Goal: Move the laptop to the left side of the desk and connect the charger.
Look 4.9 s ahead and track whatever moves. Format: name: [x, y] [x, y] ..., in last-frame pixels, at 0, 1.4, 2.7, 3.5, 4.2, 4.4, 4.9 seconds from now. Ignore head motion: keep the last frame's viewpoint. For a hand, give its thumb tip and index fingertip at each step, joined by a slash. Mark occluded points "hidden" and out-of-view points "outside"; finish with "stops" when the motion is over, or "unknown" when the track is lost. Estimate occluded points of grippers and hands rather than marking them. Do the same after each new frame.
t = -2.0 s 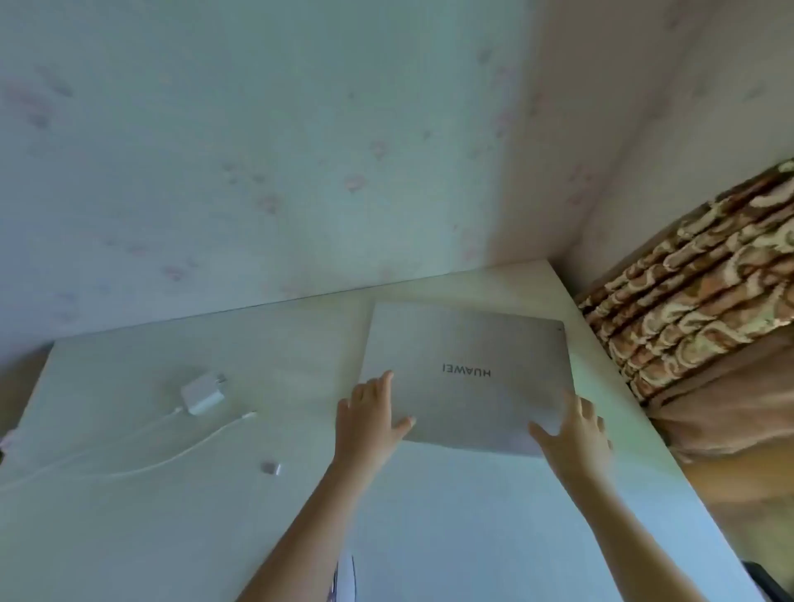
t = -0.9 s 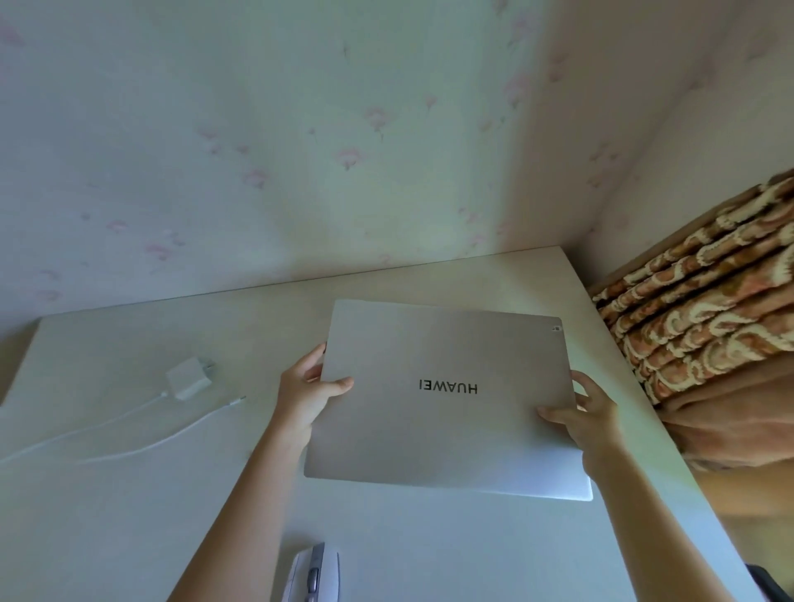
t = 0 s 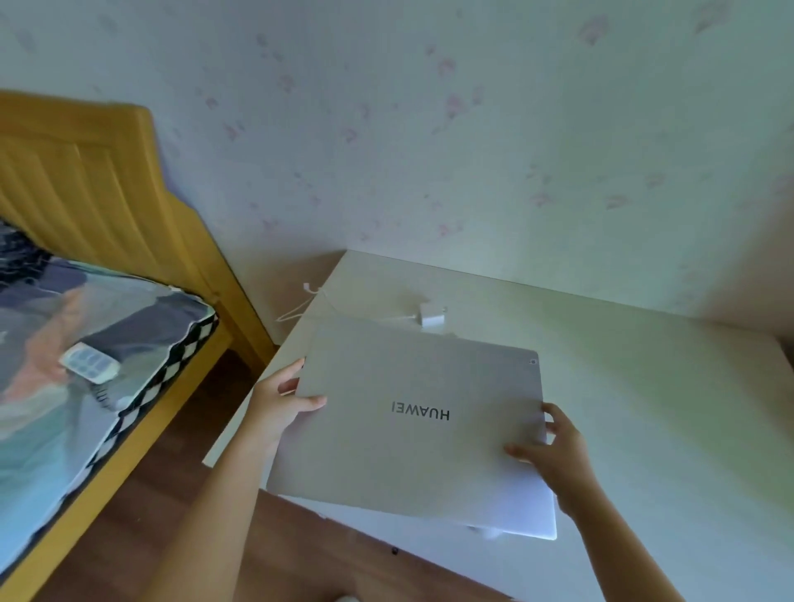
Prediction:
silver Huawei laptop: [419, 420] [367, 433] [371, 437] [371, 437] [371, 437] [371, 437] hidden
white charger with cable: [432, 315] [432, 315] [437, 313] [326, 290] [81, 345] [38, 362] [41, 361]
left hand: [327, 400]/[316, 362] [293, 388]/[282, 362] [435, 322]/[433, 298] [324, 303]/[323, 273] [93, 359]/[82, 330] [53, 375]/[40, 347] [48, 371]/[46, 354]
right hand: [509, 455]/[528, 413] [396, 448]/[443, 431] [433, 334]/[446, 334] [370, 306]/[371, 298] [145, 331]/[139, 324] [112, 356]/[101, 341] [113, 357]/[97, 346]

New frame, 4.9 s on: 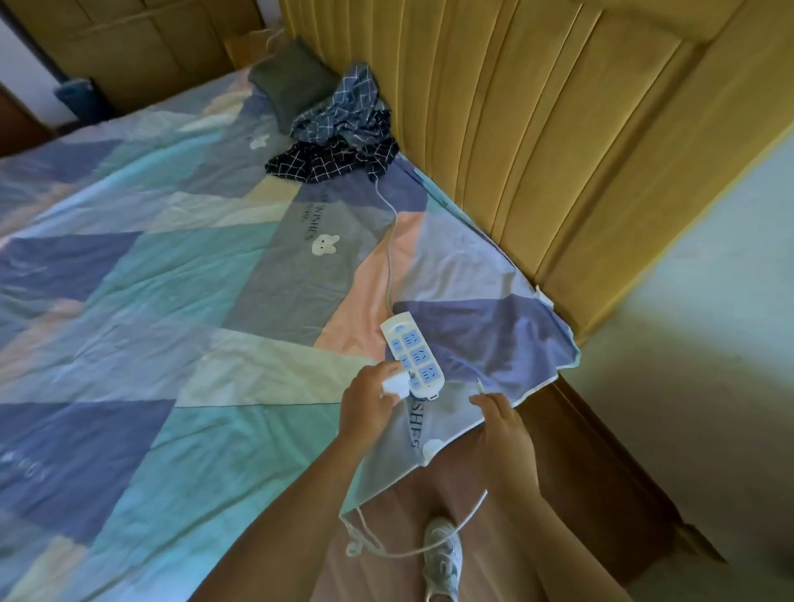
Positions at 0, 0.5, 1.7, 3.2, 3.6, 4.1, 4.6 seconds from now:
white charger with cable: [397, 384] [394, 392] [424, 402] [372, 471] [404, 389] [429, 432] outside
left hand: [398, 398]/[400, 365] [392, 396]/[398, 371] [400, 408]/[410, 391] [411, 379]/[417, 371] [570, 489]/[597, 473] outside outside
right hand: [489, 448]/[471, 408] [452, 398]/[439, 363] [442, 416]/[430, 382] [462, 447]/[463, 394] [548, 516]/[565, 481] outside outside

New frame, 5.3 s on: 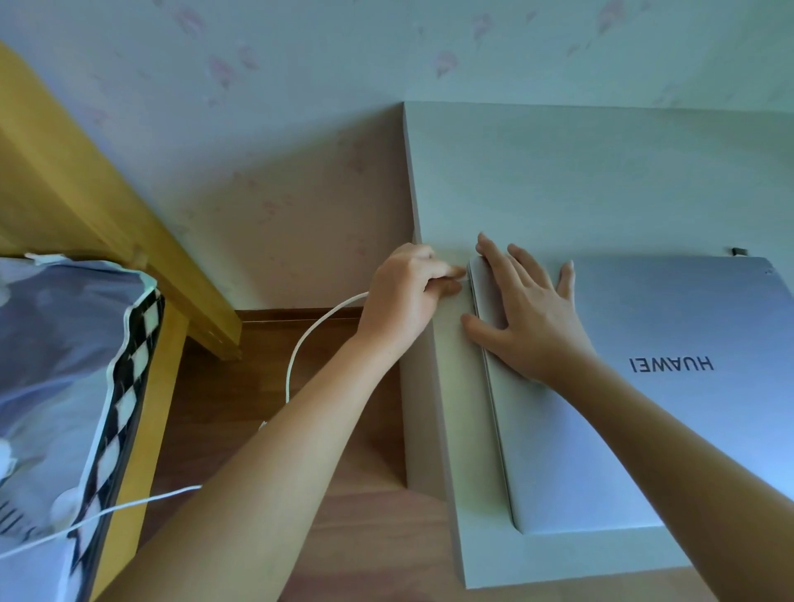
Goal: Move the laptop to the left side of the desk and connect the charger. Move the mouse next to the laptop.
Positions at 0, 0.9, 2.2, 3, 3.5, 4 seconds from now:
white charger with cable: [301, 341] [338, 292] stops
small USB mouse receiver: [738, 252] [738, 252] hidden [769, 237] outside outside
left hand: [456, 282]/[461, 268] [514, 280]/[520, 240] [723, 266]/[683, 257] [729, 265]/[685, 260] [781, 268]/[750, 260] [783, 241]/[739, 265]
right hand: [464, 310]/[486, 228] [525, 292]/[541, 237] [745, 258]/[730, 265] [764, 238]/[780, 221] outside outside

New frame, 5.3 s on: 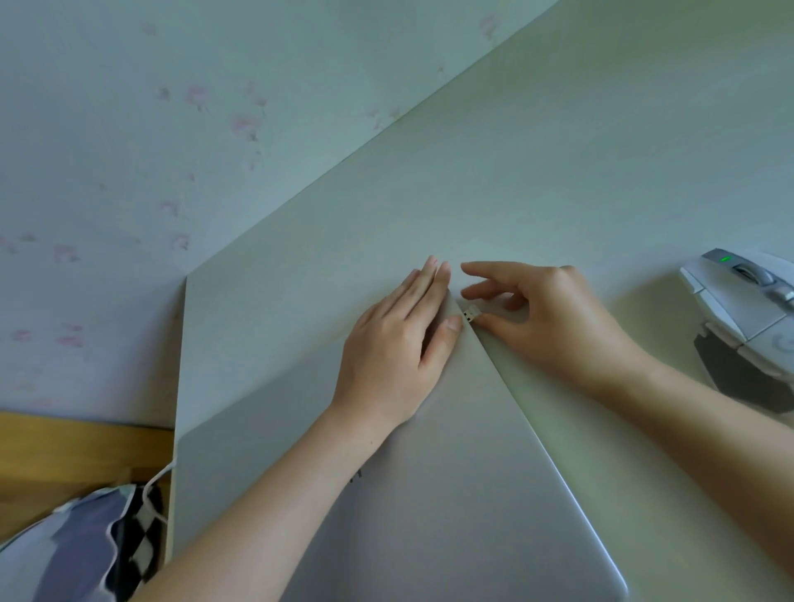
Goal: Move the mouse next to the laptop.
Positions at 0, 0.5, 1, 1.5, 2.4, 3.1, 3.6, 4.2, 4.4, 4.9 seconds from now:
white and grey wireless mouse: [751, 323] [751, 323] [751, 323] [751, 323] [664, 271] [617, 200] [592, 135] [578, 301] [586, 338] [564, 356]
left hand: [450, 312]/[441, 265] [452, 318]/[441, 271] [449, 314]/[443, 273] [444, 311]/[441, 289] [520, 368]/[451, 297] unknown
right hand: [477, 313]/[458, 263] [480, 314]/[458, 254] [481, 317]/[445, 277] [530, 322]/[506, 301] [671, 295]/[657, 237] unknown

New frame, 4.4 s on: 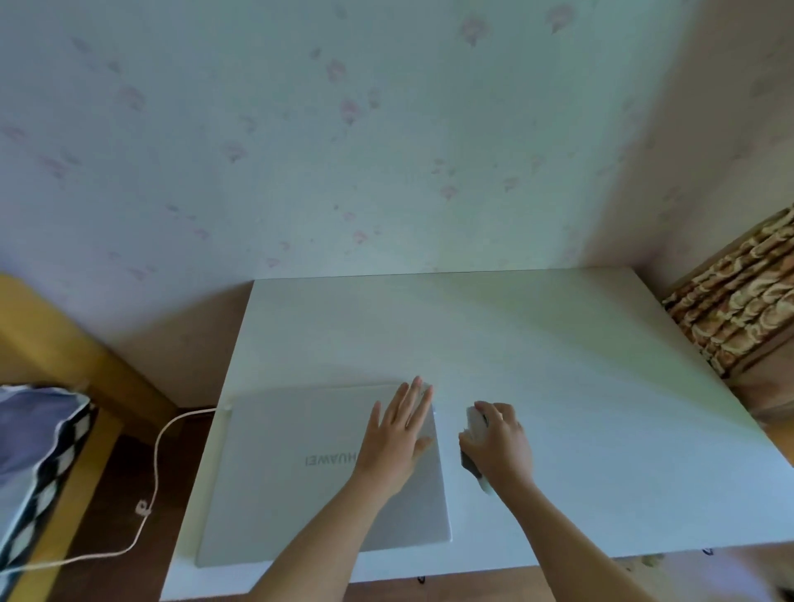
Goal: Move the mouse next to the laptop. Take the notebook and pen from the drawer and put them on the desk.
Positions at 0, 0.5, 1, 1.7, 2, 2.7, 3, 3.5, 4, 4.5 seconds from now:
white and grey wireless mouse: [478, 444] [463, 448] [461, 444] [470, 451] [470, 451] [470, 451] [470, 451] hidden hidden hidden
left hand: [428, 434]/[425, 385] [417, 455]/[407, 425] [419, 451]/[413, 415] [469, 465]/[461, 425] [565, 578]/[548, 514] outside outside unknown
right hand: [468, 433]/[476, 407] [449, 452]/[464, 429] [444, 436]/[465, 413] [522, 500]/[532, 458] outside/[650, 573] outside unknown

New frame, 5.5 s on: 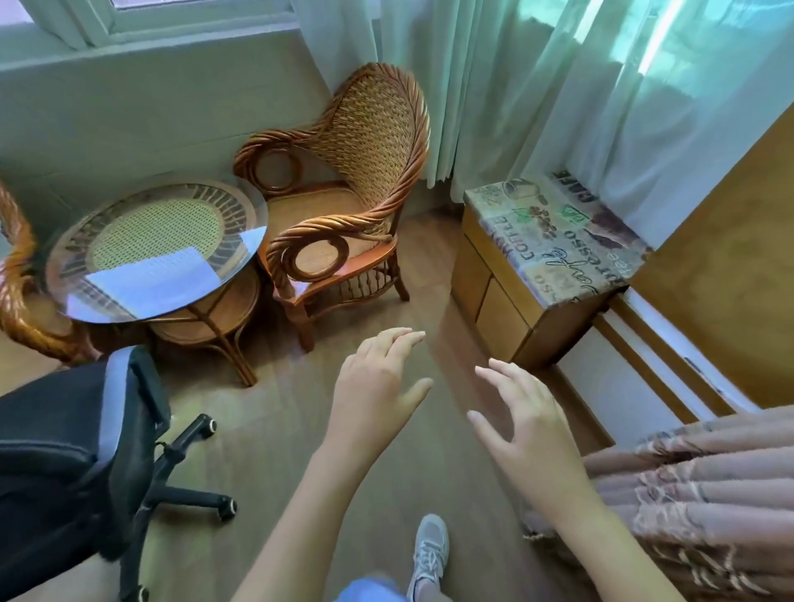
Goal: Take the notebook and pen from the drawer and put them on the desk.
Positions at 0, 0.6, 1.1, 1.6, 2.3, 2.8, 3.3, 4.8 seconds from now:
wooden cabinet drawer: [500, 267] [500, 267] [500, 267] [500, 267] [500, 267] [498, 270] [490, 264] [472, 282]
left hand: [428, 380]/[419, 331] [453, 245]/[449, 220] [478, 206]/[480, 192] [487, 232]/[489, 221] [489, 259]/[490, 257] [491, 244]/[503, 268] [482, 241]/[472, 237] [457, 282]/[451, 270]
right hand: [472, 414]/[478, 369] [485, 256]/[490, 233] [492, 204]/[499, 196] [505, 211]/[511, 206] [496, 254]/[511, 247] [504, 249]/[517, 243] [503, 246]/[518, 242] [503, 254]/[517, 246]

